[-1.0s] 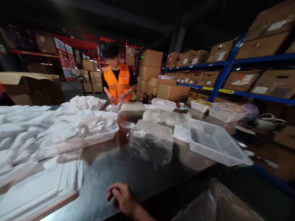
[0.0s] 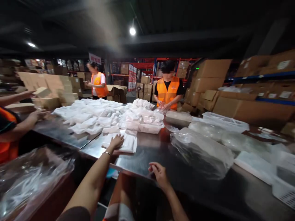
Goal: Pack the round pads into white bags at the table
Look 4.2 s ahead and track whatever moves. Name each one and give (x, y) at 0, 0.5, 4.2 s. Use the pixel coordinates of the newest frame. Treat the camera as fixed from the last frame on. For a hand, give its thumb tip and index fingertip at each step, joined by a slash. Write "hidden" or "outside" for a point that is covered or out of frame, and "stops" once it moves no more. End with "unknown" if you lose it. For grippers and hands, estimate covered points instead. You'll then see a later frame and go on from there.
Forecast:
right hand: (152, 165)/(148, 166) (152, 165)/(148, 165) (175, 151)/(173, 152)

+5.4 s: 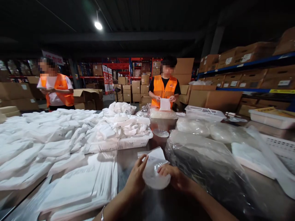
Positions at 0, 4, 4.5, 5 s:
white fabric bag with black logo: (153, 164) (165, 169) stops
left hand: (144, 175)/(149, 157) (156, 181)/(156, 174) (154, 181)/(151, 172) (154, 182)/(144, 168)
right hand: (165, 177)/(162, 181) (160, 180)/(157, 184) (154, 182)/(154, 189) (157, 182)/(154, 188)

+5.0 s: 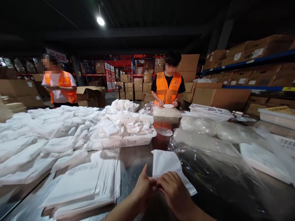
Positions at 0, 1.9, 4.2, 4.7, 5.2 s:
white fabric bag with black logo: (169, 168) (171, 172) outside (158, 198) (163, 204)
left hand: (158, 182)/(147, 167) (163, 186)/(152, 167) (153, 178)/(148, 194) (150, 215)/(155, 204) (144, 199)/(145, 205)
right hand: (162, 183)/(159, 189) (161, 192)/(160, 196) (190, 179)/(178, 182) (184, 217)/(164, 207) unknown

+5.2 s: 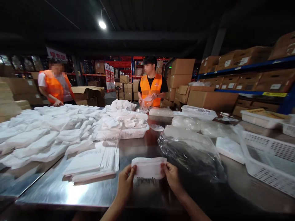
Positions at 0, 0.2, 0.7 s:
white fabric bag with black logo: (148, 170) (146, 171) (146, 178)
left hand: (136, 165)/(137, 173) (132, 164)/(134, 173) (129, 172)/(130, 180)

